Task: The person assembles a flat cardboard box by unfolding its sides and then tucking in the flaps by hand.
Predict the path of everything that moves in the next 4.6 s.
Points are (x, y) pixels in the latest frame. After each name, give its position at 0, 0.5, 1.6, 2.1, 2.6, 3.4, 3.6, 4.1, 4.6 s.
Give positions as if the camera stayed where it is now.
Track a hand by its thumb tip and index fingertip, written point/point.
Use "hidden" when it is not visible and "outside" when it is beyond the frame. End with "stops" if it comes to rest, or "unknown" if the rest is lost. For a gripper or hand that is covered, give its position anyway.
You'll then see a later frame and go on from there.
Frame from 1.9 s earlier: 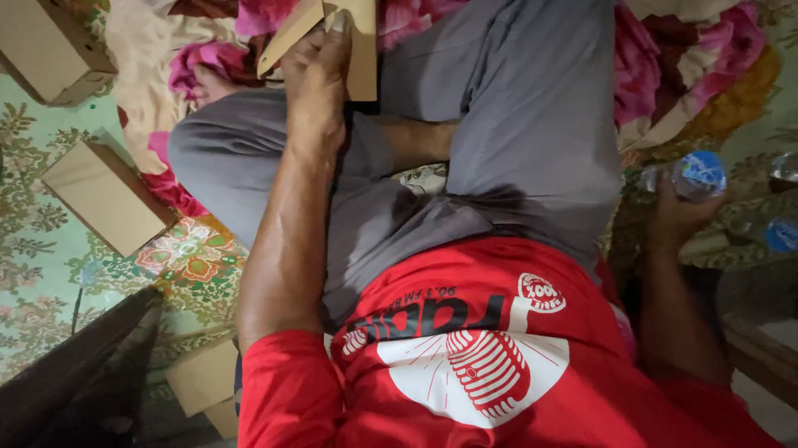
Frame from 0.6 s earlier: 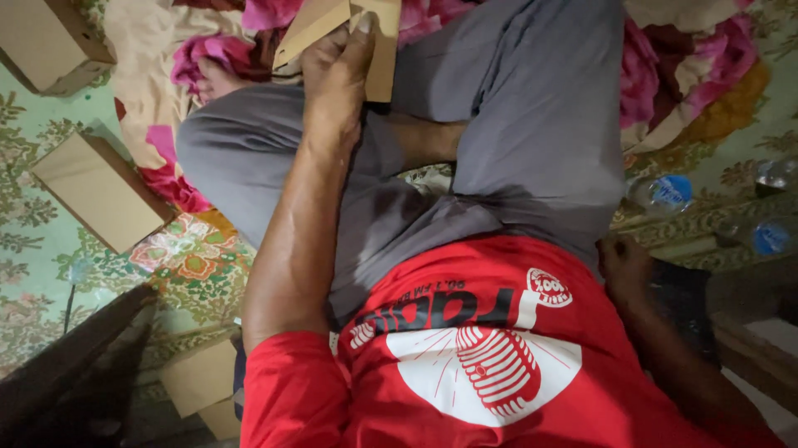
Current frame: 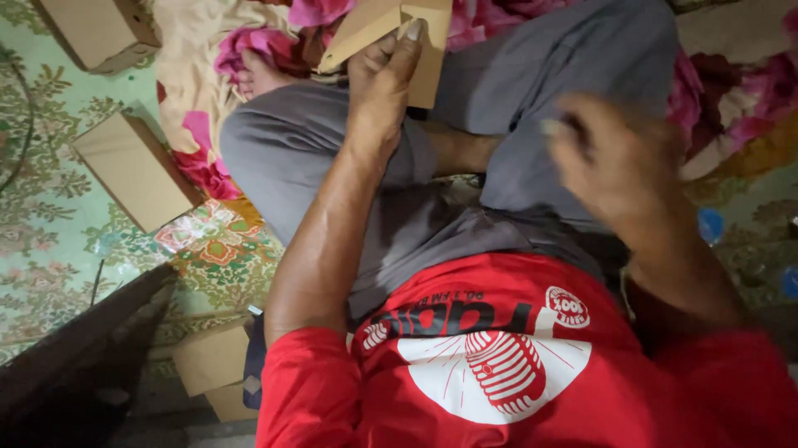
brown cardboard box with holes and flaps: (393, 44) (380, 28) (379, 37) (366, 39) (368, 37) (375, 45) (366, 44) (366, 51) (373, 53)
left hand: (412, 35)/(429, 50) (386, 47)/(404, 30) (390, 42)/(408, 46) (371, 35)/(385, 33) (403, 44)/(409, 40) (390, 69)/(412, 55) (385, 51)/(408, 46) (401, 62)/(413, 57) (415, 68)/(432, 64)
right hand: (556, 126)/(564, 108) (424, 57)/(427, 14) (424, 74)/(433, 7) (424, 75)/(432, 13) (435, 49)/(439, 15) (451, 39)/(458, 25) (450, 45)/(454, 33) (448, 47)/(451, 31) (453, 40)/(456, 25)

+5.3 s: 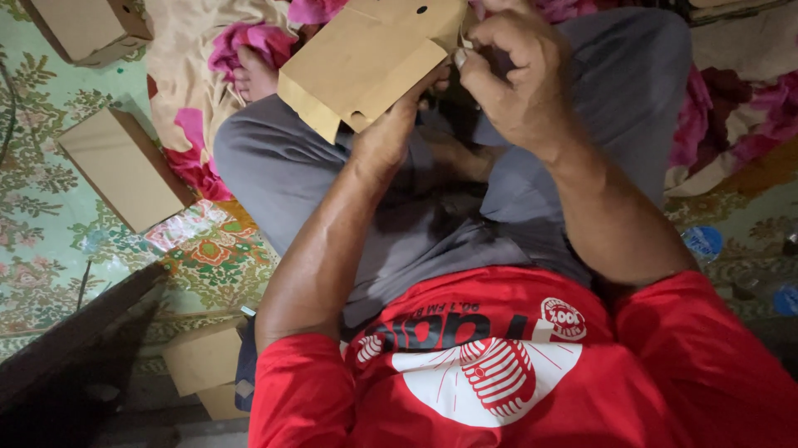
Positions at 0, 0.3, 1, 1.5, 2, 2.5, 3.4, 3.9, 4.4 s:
brown cardboard box with holes and flaps: (377, 60) (372, 52) (413, 47) (425, 55) (434, 66) (436, 63) (441, 56) (434, 68) (434, 71)
left hand: (428, 71)/(443, 68) (416, 58)/(428, 62) (353, 32)/(348, 14) (379, 42)/(382, 30) (402, 59)/(401, 36) (410, 62)/(408, 27) (413, 60)/(396, 0) (418, 60)/outside (422, 55)/(408, 15)
right hand: (465, 56)/(472, 47) (459, 66)/(467, 54) (454, 82)/(457, 69) (461, 77)/(461, 64) (458, 66)/(464, 56) (456, 73)/(462, 56) (461, 44)/(459, 40) (452, 37)/(462, 35) (454, 36)/(464, 39)

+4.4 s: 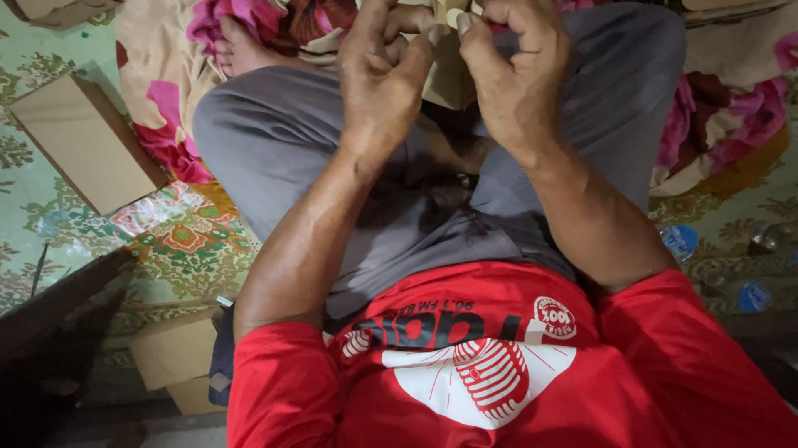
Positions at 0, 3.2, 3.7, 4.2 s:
brown cardboard box with holes and flaps: (443, 56) (368, 61) (381, 81) (365, 62)
left hand: (430, 38)/outside (432, 59)/(453, 52) (418, 80)/(448, 67) (391, 115)/(413, 100)

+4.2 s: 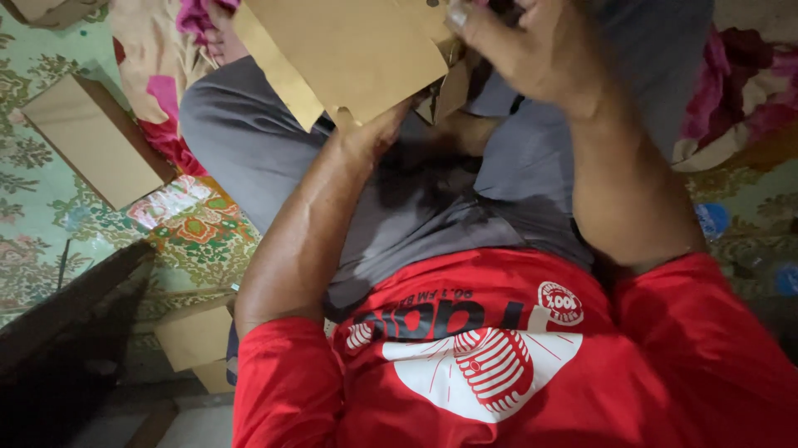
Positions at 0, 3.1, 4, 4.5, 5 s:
brown cardboard box with holes and flaps: (355, 52) (416, 34) (469, 35) (473, 40) (470, 44)
left hand: (386, 106)/(408, 89) (462, 51)/(469, 53) (466, 83)/(475, 78) (464, 81)/(467, 84) (468, 83)/(477, 79)

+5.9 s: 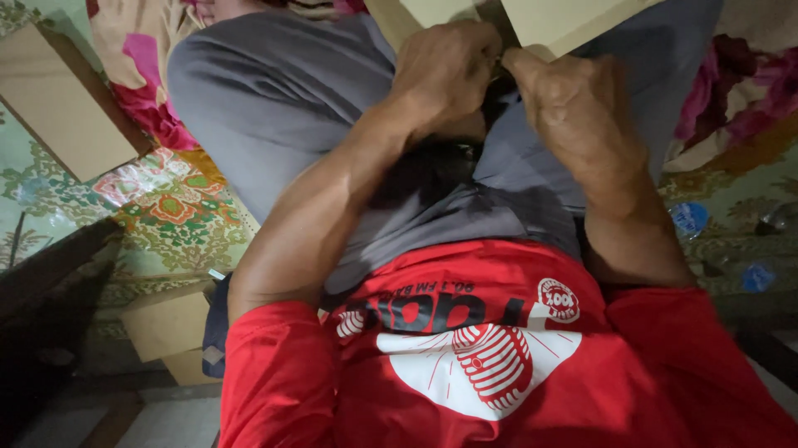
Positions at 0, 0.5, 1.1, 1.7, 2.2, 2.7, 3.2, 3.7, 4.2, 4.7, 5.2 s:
brown cardboard box with holes and flaps: (501, 19) outside outside outside (702, 22) (691, 33) (633, 39) (539, 45) outside outside outside
left hand: (481, 63)/(488, 57) (511, 53)/(510, 35) (511, 39)/(507, 19) (526, 59)/(539, 28) (587, 114)/(596, 81) (583, 87)/(589, 66) (563, 76)/(576, 54) (505, 142)/(539, 47) outside/(515, 29) outside outside
right hand: (516, 65)/(518, 78) (615, 29)/outside (546, 32)/outside (571, 17)/(566, 7) (621, 21)/outside (592, 37)/outside (581, 74)/outside (598, 76)/outside (553, 78)/outside (565, 7)/outside outside

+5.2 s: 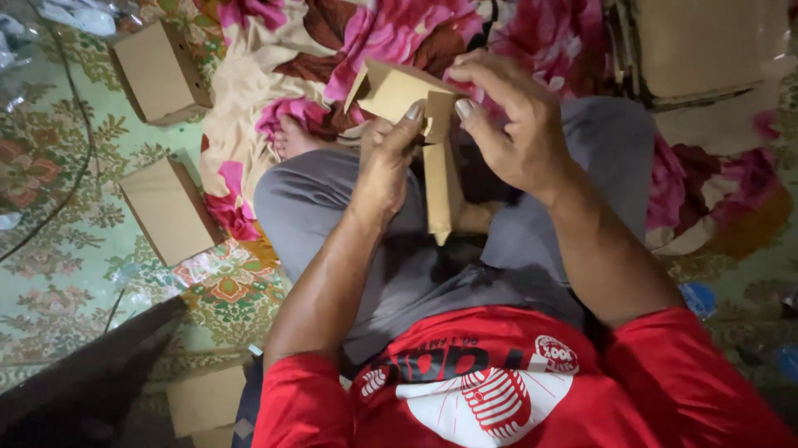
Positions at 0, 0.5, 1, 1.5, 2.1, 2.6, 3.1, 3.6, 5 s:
brown cardboard box with holes and flaps: (409, 106) (415, 105) (407, 106) (396, 98) (393, 105) (384, 100) (396, 108) (391, 103) (385, 104)
left hand: (413, 115)/(428, 107) (423, 117)/(434, 136) (423, 120)/(428, 112) (422, 118)/(422, 110) (421, 115)/(421, 120) (389, 112)/(404, 122) (424, 138)/(430, 123) (380, 117)/(405, 125) (372, 114)/(388, 97)
right hand: (464, 104)/(455, 68) (434, 148)/(454, 83) (444, 130)/(448, 96) (437, 140)/(447, 96) (460, 113)/(456, 88) (457, 125)/(454, 104) (461, 117)/(456, 79) (466, 106)/(445, 102) (435, 122)/(437, 111)

